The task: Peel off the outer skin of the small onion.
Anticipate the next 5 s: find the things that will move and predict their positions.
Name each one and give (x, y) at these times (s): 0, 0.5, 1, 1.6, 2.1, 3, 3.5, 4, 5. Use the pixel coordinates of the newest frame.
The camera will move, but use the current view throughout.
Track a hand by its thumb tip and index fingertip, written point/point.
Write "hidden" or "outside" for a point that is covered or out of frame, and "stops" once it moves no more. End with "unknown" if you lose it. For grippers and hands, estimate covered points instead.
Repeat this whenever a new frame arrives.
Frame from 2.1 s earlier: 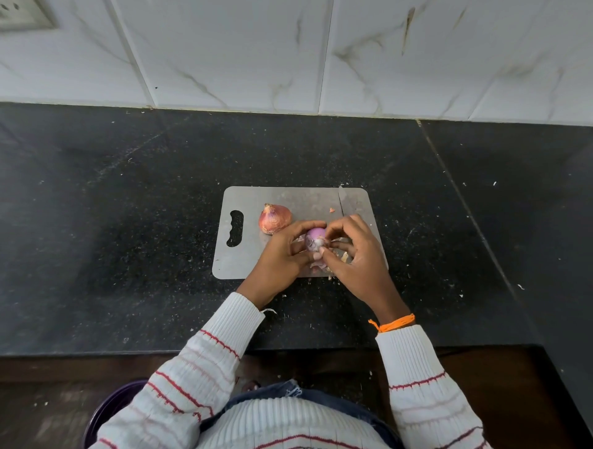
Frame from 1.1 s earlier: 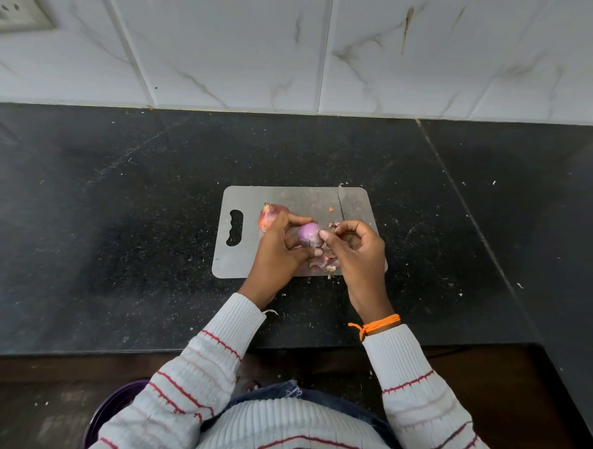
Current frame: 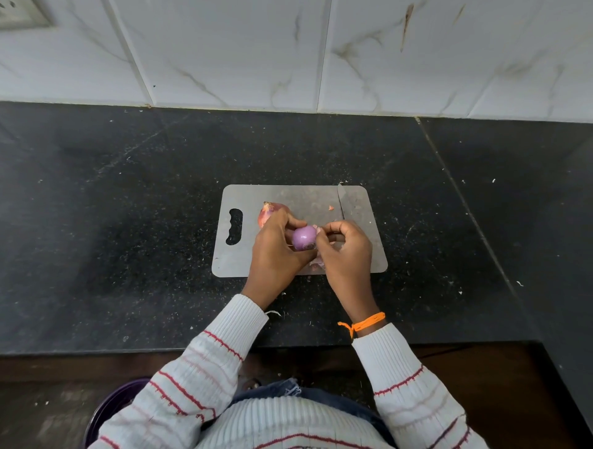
small purple onion: (305, 238) (312, 229) (306, 225) (307, 227) stops
left hand: (321, 244)/(305, 229) (320, 246)/(312, 217) (307, 234)/(307, 213) (310, 235)/(312, 213) (315, 236)/(319, 211) (315, 237)/(320, 214) (314, 236)/(319, 215) (316, 240)/(319, 216) (311, 235)/(320, 213)
right hand: (317, 228)/(319, 229) (334, 232)/(332, 235) (336, 230)/(330, 213) (318, 229)/(312, 219) (323, 235)/(318, 220) (321, 234)/(332, 230) (331, 221)/(329, 215) (327, 225)/(324, 225) (327, 229)/(318, 220)

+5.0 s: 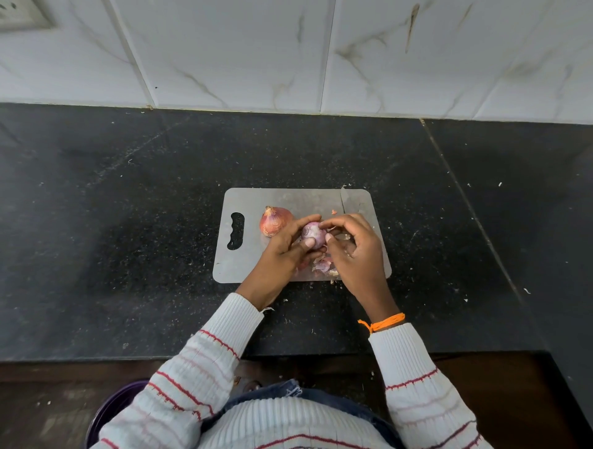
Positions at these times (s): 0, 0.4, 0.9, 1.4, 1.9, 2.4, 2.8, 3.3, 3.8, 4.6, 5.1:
small purple onion: (313, 235) (316, 239) (312, 236) (308, 234) (307, 236) (297, 235) (307, 234) (311, 237) (311, 239) (308, 242) (309, 237)
left hand: (314, 241)/(323, 220) (315, 244)/(326, 224) (310, 239)/(321, 222) (304, 235)/(315, 221) (302, 231)/(317, 224) (285, 213)/(314, 239) (313, 233)/(323, 241) (319, 244)/(324, 249) (317, 248)/(321, 249) (317, 250)/(318, 253) (318, 249)/(324, 235)
right hand: (330, 235)/(321, 226) (325, 243)/(325, 239) (327, 236)/(324, 221) (331, 233)/(327, 232) (316, 233)/(318, 232) (322, 233)/(324, 228) (317, 232)/(315, 223) (326, 232)/(323, 228) (328, 231)/(325, 229) (322, 242)/(324, 241) (339, 229)/(339, 246)

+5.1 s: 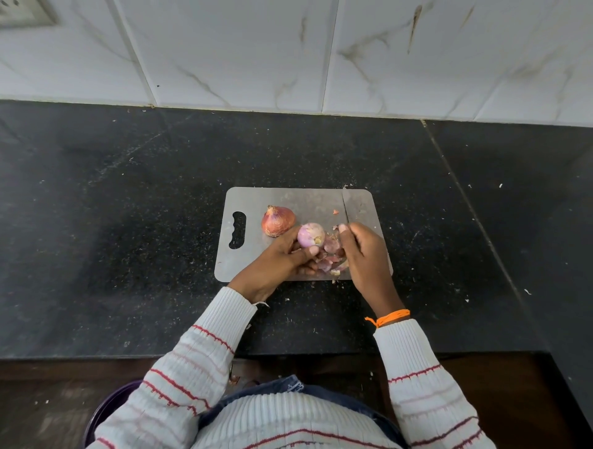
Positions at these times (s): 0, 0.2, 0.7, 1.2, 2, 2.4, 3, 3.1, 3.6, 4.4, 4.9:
small purple onion: (311, 236) (310, 235) (312, 236) (310, 239) (310, 239) (321, 245) (316, 246) (317, 247) (316, 244) (314, 245) (320, 240)
left hand: (320, 248)/(326, 234) (317, 244)/(325, 231) (326, 249)/(315, 237) (322, 249)/(304, 244) (323, 254)/(307, 244) (331, 260)/(328, 234) (325, 259)/(326, 235) (326, 262)/(328, 237) (325, 254)/(325, 233) (327, 255)/(322, 230) (332, 259)/(329, 229)
right hand: (341, 228)/(341, 246) (336, 239)/(327, 233) (330, 230)/(329, 232) (318, 237)/(321, 235) (328, 236)/(330, 235) (339, 242)/(333, 234) (323, 243)/(326, 238) (327, 244)/(329, 240) (327, 238)/(325, 234) (327, 239)/(328, 235) (338, 238)/(339, 237)

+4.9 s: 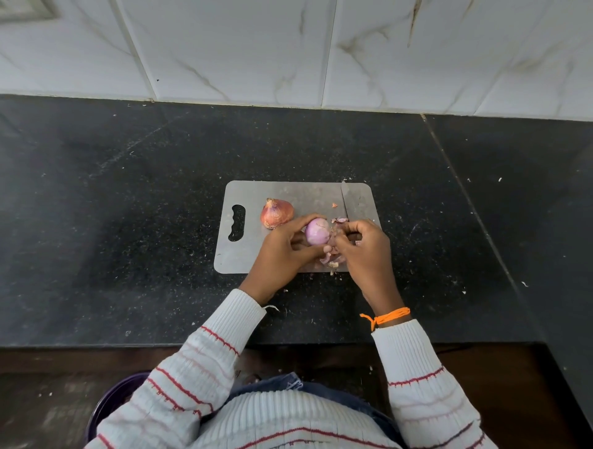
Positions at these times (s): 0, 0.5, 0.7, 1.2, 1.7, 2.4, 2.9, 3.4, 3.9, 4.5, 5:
left hand: (330, 250)/(327, 221) (326, 250)/(333, 226) (331, 252)/(326, 226) (329, 252)/(322, 220) (330, 252)/(323, 222) (331, 246)/(316, 217) (323, 250)/(316, 219) (328, 254)/(318, 219) (330, 252)/(316, 222) (326, 252)/(315, 222) (328, 257)/(319, 225)
right hand: (336, 230)/(337, 229) (342, 230)/(338, 240) (332, 225)/(331, 228) (325, 231)/(327, 227) (327, 232)/(329, 225) (336, 227)/(332, 224) (321, 230)/(324, 227) (332, 235)/(329, 231) (328, 231)/(331, 230) (323, 234)/(326, 228) (327, 239)/(327, 232)

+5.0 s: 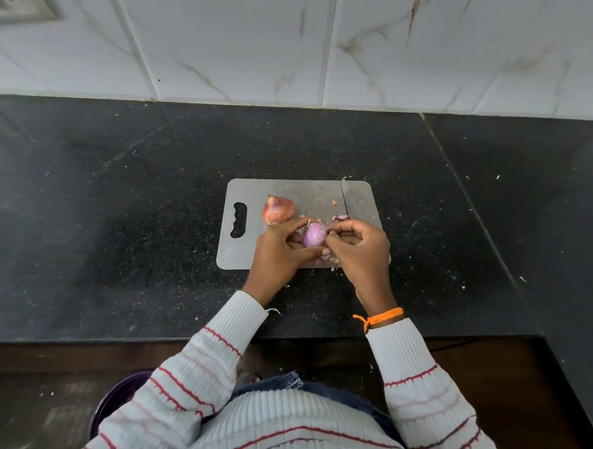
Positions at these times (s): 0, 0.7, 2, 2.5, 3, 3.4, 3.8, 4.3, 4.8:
small purple onion: (315, 235) (311, 233) (311, 228) stops
left hand: (330, 252)/(320, 220) (323, 248)/(316, 216) (324, 246)/(317, 213) (322, 242)/(322, 212) (314, 223)/(317, 217) (316, 226)/(330, 224) (319, 219)/(320, 219) (315, 228)/(316, 221) (308, 222)/(320, 226)
right hand: (329, 234)/(328, 228) (322, 235)/(322, 231) (332, 221)/(328, 219) (326, 216)/(327, 215) (332, 221)/(329, 211) (329, 220)/(325, 211) (326, 221)/(328, 216) (325, 226)/(330, 227) (341, 215)/(332, 225)

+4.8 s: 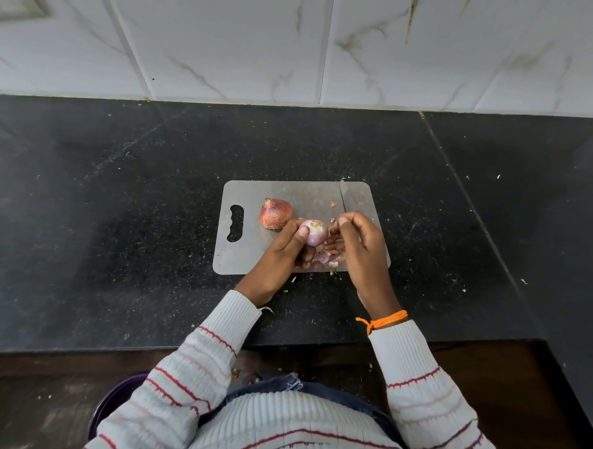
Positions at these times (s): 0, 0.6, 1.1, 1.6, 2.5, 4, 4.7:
right hand: (340, 219)/(331, 229) (329, 223)/(329, 224) (322, 227)/(320, 222) (312, 232)/(323, 229) (318, 229)/(322, 230) (329, 229)/(327, 223) (326, 225)/(327, 225)

